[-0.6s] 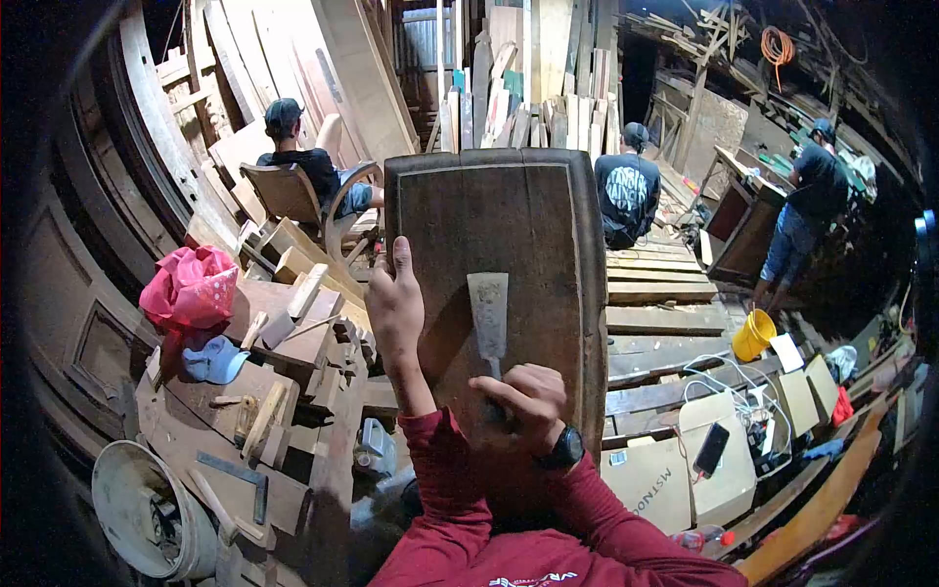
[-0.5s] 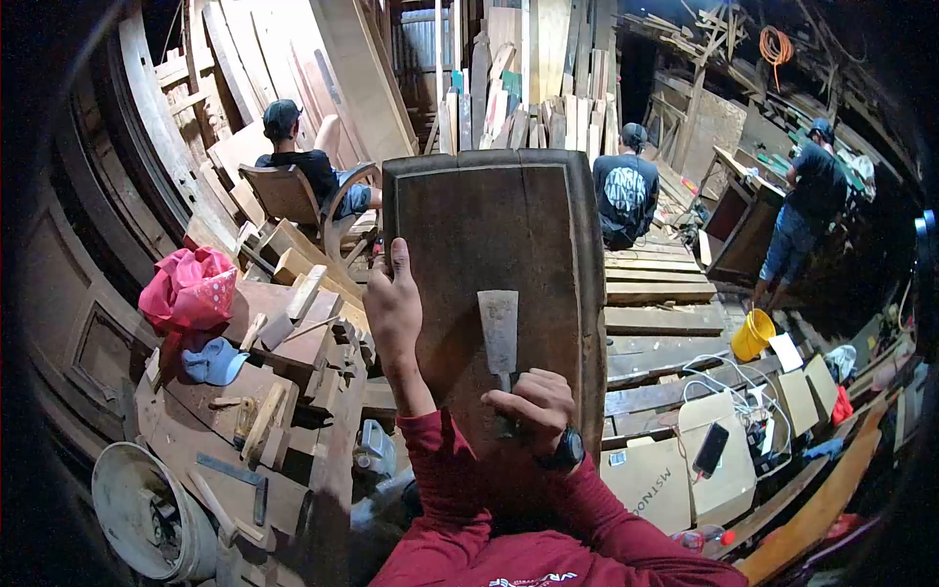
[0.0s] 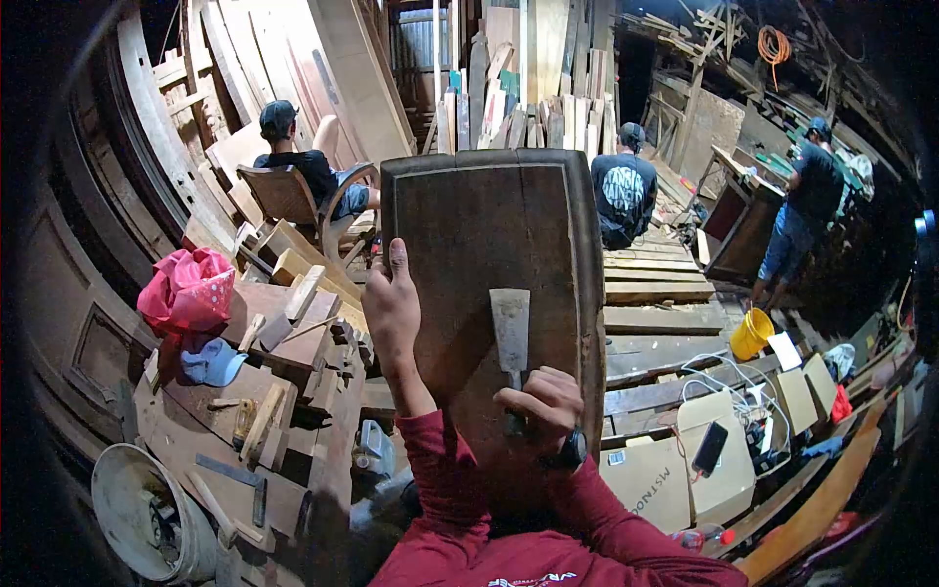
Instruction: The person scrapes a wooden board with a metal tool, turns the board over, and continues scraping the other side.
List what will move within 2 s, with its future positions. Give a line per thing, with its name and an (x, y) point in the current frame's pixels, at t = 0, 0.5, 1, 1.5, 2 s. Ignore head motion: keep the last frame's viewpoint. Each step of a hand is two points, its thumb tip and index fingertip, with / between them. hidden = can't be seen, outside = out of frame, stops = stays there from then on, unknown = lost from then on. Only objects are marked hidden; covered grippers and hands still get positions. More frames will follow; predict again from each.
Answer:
metal scraper with dark handle: (512, 352) (519, 337) (508, 343) (511, 361) (513, 413)
right hand: (500, 408)/(495, 388) (520, 407)/(514, 378) (530, 406)/(513, 390) (515, 443)/(503, 402) (523, 474)/(505, 461)

